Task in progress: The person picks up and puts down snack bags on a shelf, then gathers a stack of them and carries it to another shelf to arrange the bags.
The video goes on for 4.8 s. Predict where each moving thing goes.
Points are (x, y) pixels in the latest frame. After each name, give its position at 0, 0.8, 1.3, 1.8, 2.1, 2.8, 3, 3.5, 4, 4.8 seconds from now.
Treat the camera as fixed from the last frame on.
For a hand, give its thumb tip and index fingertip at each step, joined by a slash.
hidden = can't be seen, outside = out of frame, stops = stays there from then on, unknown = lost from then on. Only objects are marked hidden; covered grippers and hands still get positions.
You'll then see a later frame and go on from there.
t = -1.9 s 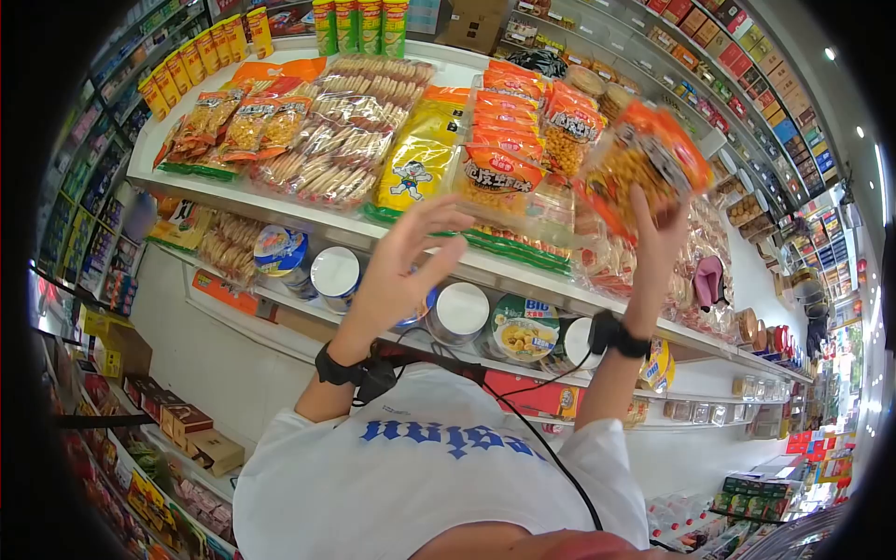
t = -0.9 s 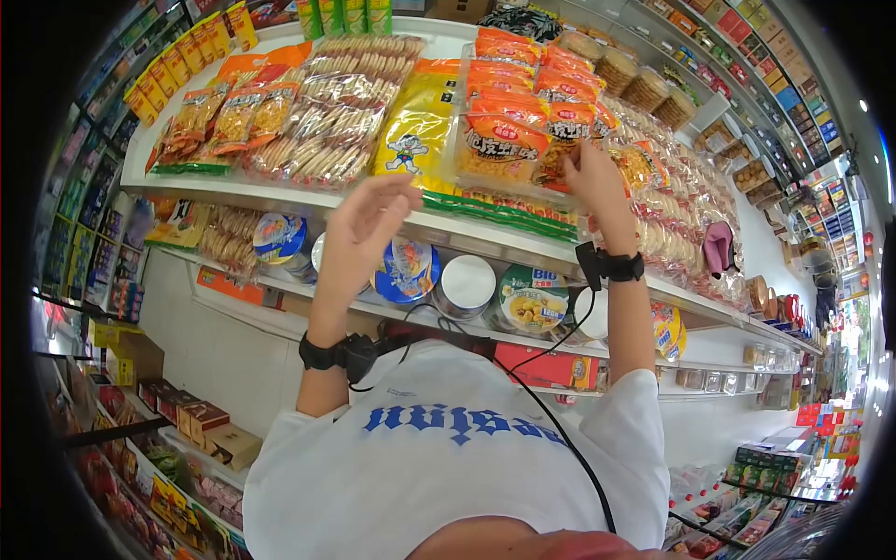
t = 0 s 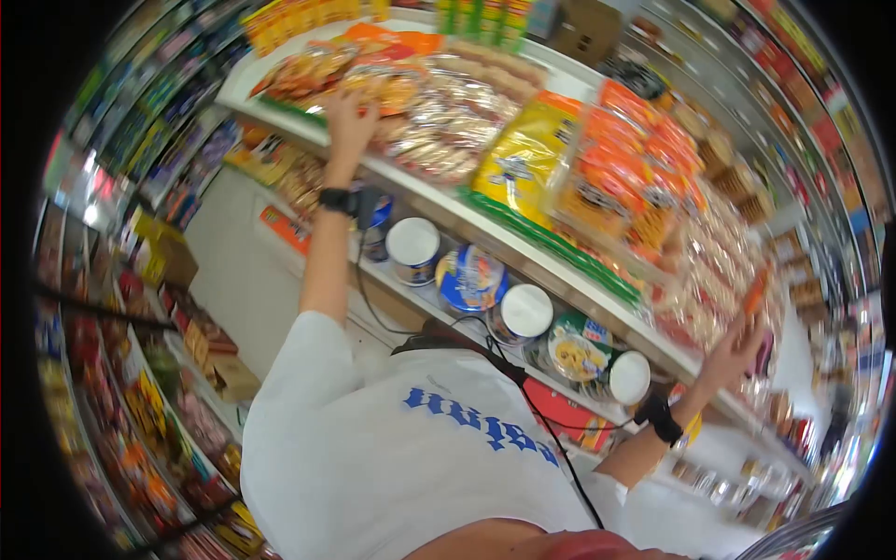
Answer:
orange shrimp snack bag: (756, 297) (674, 220) (672, 204) stops
orange shrimp snack bag: (364, 87) (421, 61) (723, 259) (664, 227) (648, 228) (669, 232) stops
orange shrimp snack bag: (399, 88) (399, 88) (399, 88) (399, 88) (399, 88) (419, 89) (427, 89) (452, 70) (696, 252) (661, 232)
left hand: (373, 102)/(362, 88) (376, 101)/(371, 80) (578, 298)/(612, 289) (587, 247)/(617, 219) (601, 253)/(622, 220) (423, 99)/(407, 80) (435, 114)/(423, 85) (454, 98)/(448, 77) (575, 270)/(601, 247) (574, 278)/(599, 255)
right hand: (743, 317)/(759, 309) (658, 257)/(664, 251) (709, 276)/(746, 266) (664, 228)/(730, 209) (639, 229)/(662, 200) (675, 310)/(699, 288) (663, 315)/(681, 293) (621, 303)/(632, 276) (684, 263)/(704, 246) (663, 251)/(676, 246)

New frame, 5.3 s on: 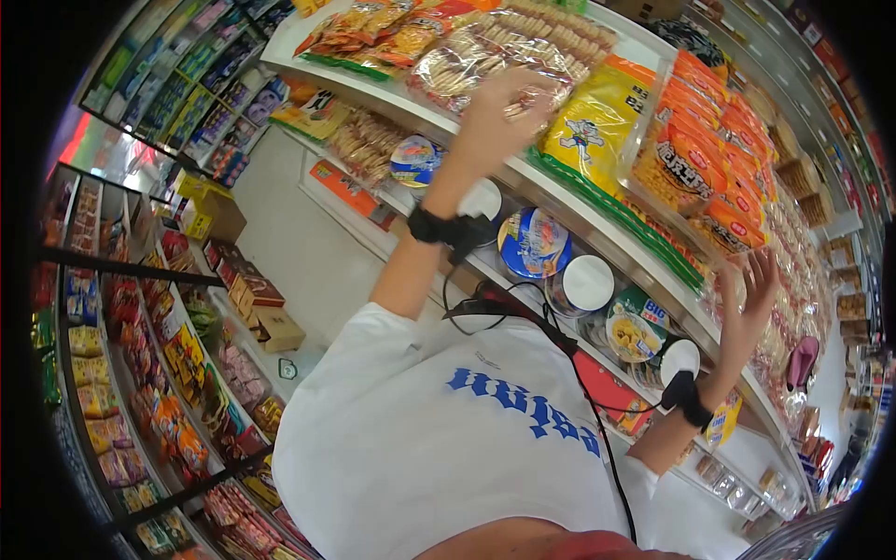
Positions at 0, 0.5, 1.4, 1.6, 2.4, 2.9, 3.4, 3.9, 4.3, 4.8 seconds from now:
orange shrimp snack bag: (410, 38) (418, 35) (768, 261) (747, 200) (754, 191) (738, 206) (748, 210) (735, 218) (739, 220) (748, 222)
left hand: (551, 101)/(553, 88) (408, 58)/(400, 40) (680, 208)/(712, 167) (696, 178)/(723, 145) (691, 174)/(707, 114) (687, 168)/(694, 116) (697, 154)/(702, 102) (723, 186)/(748, 168) (734, 175)/(752, 157) (741, 314)/(782, 306)
right hand: (732, 270)/(766, 251) (745, 328)/(773, 311) (731, 261)/(751, 251) (723, 213)/(752, 211) (724, 179)/(744, 183) (718, 186)/(734, 192) (711, 210)/(726, 203) (681, 214)/(697, 221) (677, 224)/(692, 224) (721, 255)/(747, 250)

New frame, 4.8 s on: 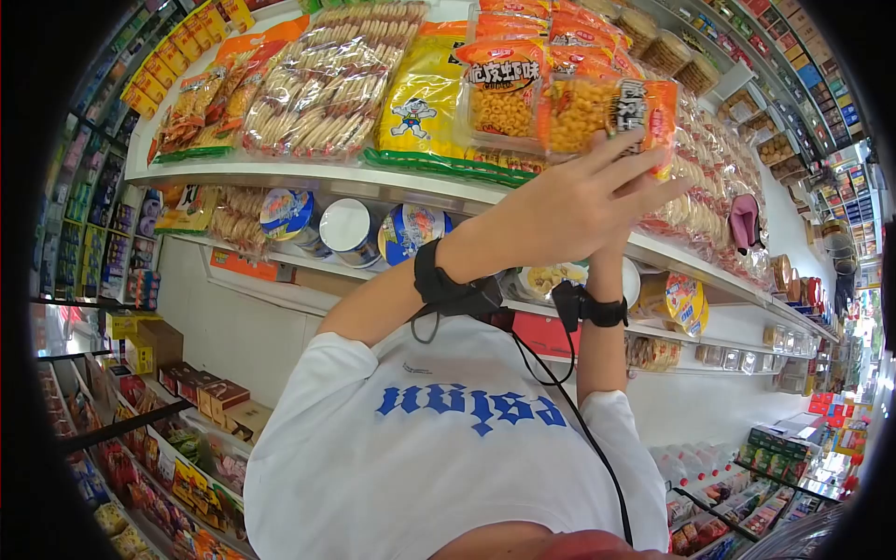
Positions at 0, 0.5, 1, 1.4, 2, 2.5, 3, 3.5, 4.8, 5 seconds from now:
orange shrimp snack bag: (610, 116) (639, 145) (535, 110) (522, 111) (534, 111) stops
orange shrimp snack bag: (213, 101) (213, 101) (213, 101) (213, 101) (200, 93) (197, 92) (177, 84) (700, 174) (597, 143) (598, 145)
left hand: (631, 213)/(674, 182) (541, 186)/(548, 145) (474, 131)/(471, 105) (510, 117)/(483, 78) (335, 82)/(333, 78) (218, 104)/(189, 98) (161, 105)/(153, 102) (542, 243)/(575, 203) (553, 219)/(571, 205) (525, 187)/(543, 167)
right hand: (594, 162)/(622, 143) (634, 170)/(655, 145) (549, 124)/(555, 107) (552, 110)/(593, 61) (617, 156)/(633, 132) (616, 170)/(611, 149) (590, 218)/(587, 199) (638, 191)/(652, 171) (603, 170)/(623, 157) (631, 156)/(673, 131)

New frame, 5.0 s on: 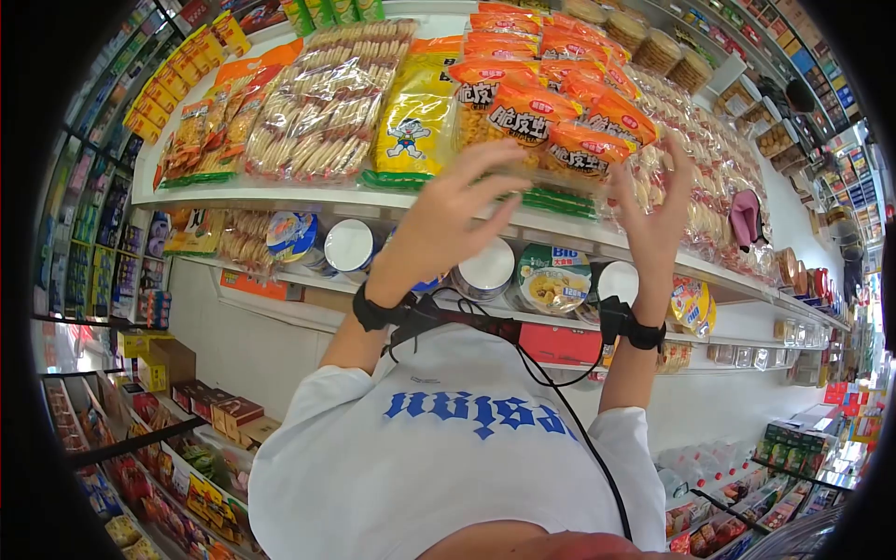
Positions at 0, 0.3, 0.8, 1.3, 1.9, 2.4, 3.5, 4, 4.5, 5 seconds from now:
orange shrimp snack bag: (220, 129) (220, 129) (220, 129) (234, 123) (438, 102) (566, 135) (476, 129) (502, 131) (500, 137) (509, 133)
left hand: (514, 204)/(530, 183) (501, 214)/(510, 186) (362, 134)/(361, 118) (254, 121)/(251, 130) (366, 150)/(356, 111) (511, 210)/(521, 168) (464, 162)/(444, 127) (465, 155)/(463, 137) (460, 150)/(455, 141) (495, 136)/(474, 105)
right hand: (619, 164)/(660, 135) (579, 142)/(602, 121) (625, 152)/(632, 118) (686, 236)/(687, 206) (537, 221)/(544, 159) (569, 155)/(590, 133) (500, 158)/(517, 147) (517, 162)/(532, 153) (525, 161)/(539, 156) (536, 161)/(543, 162)

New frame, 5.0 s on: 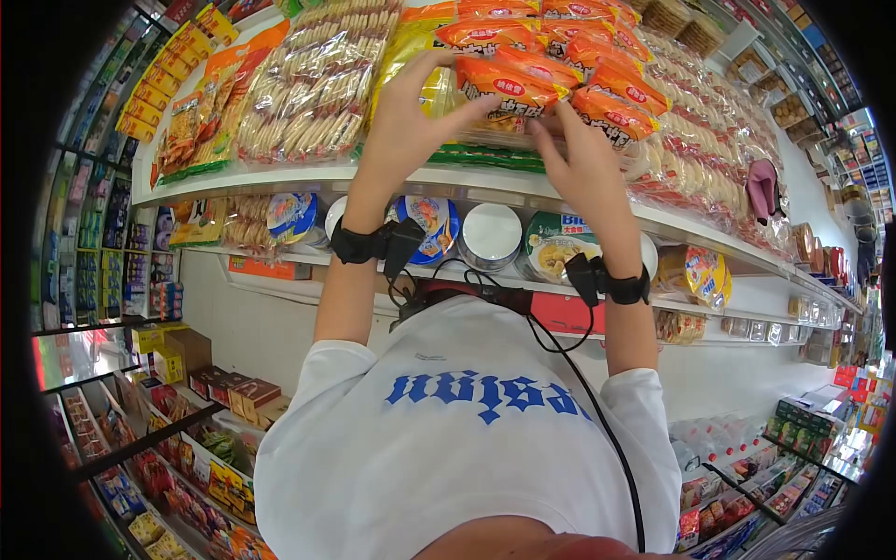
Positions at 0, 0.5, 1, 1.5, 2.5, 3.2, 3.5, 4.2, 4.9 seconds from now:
orange shrimp snack bag: (610, 122) (610, 122) (614, 119) (585, 115) (595, 106) stops
orange shrimp snack bag: (182, 134) (182, 134) (182, 134) (182, 134) (175, 105) (622, 131) (590, 145) (603, 142) (604, 108)
left hand: (489, 99)/(465, 67) (484, 87)/(467, 62) (510, 78)/(513, 44) (426, 48)/(406, 25) (176, 115)/(165, 102) (546, 197)/(567, 161) (538, 191)/(558, 154) (550, 185)/(575, 150) (557, 184)/(579, 139)
right hand: (538, 125)/(546, 125) (538, 124)/(543, 106) (604, 142)/(608, 110) (585, 142)/(577, 98) (593, 192)/(576, 183) (623, 150)/(646, 124) (605, 159)/(595, 118) (612, 160)/(619, 124) (611, 135)/(612, 122)

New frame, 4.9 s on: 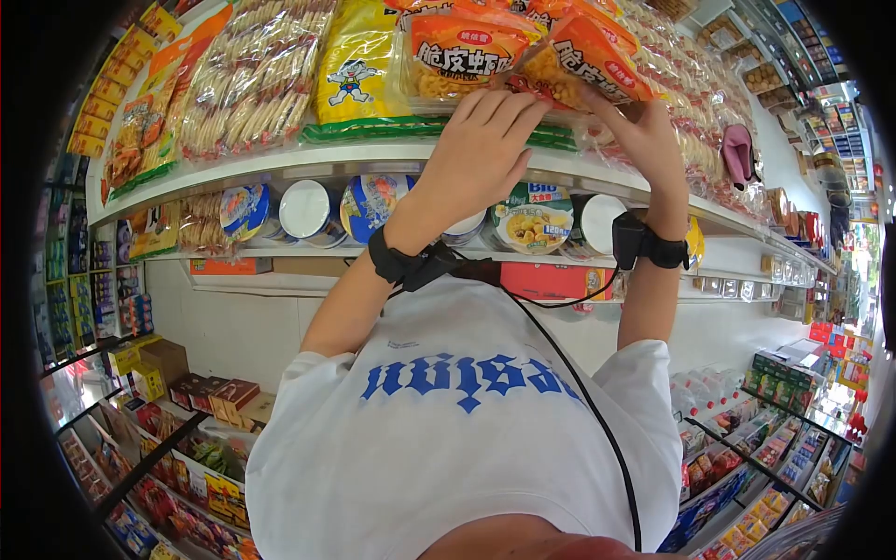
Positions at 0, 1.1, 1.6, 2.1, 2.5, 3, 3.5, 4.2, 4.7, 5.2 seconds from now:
orange shrimp snack bag: (581, 70) (549, 85) (551, 82) (551, 81) (560, 79) (559, 73) (561, 76) (559, 70) (551, 60) (542, 61)
left hand: (527, 153)/(551, 103) (517, 141)/(540, 114) (517, 143)/(540, 115) (517, 152)/(540, 125) (520, 152)/(546, 113) (516, 151)/(547, 110) (518, 156)/(549, 110) (518, 157)/(548, 108) (522, 160)/(546, 112) (486, 91)/(449, 15)
right hand: (586, 98)/(585, 85) (561, 108)/(566, 82) (569, 103)/(585, 98) (575, 100)/(589, 93) (597, 102)/(601, 86) (595, 91)/(602, 79) (594, 105)/(608, 81) (584, 86)/(603, 42) (549, 54)/(544, 22) (556, 49)/(560, 25)

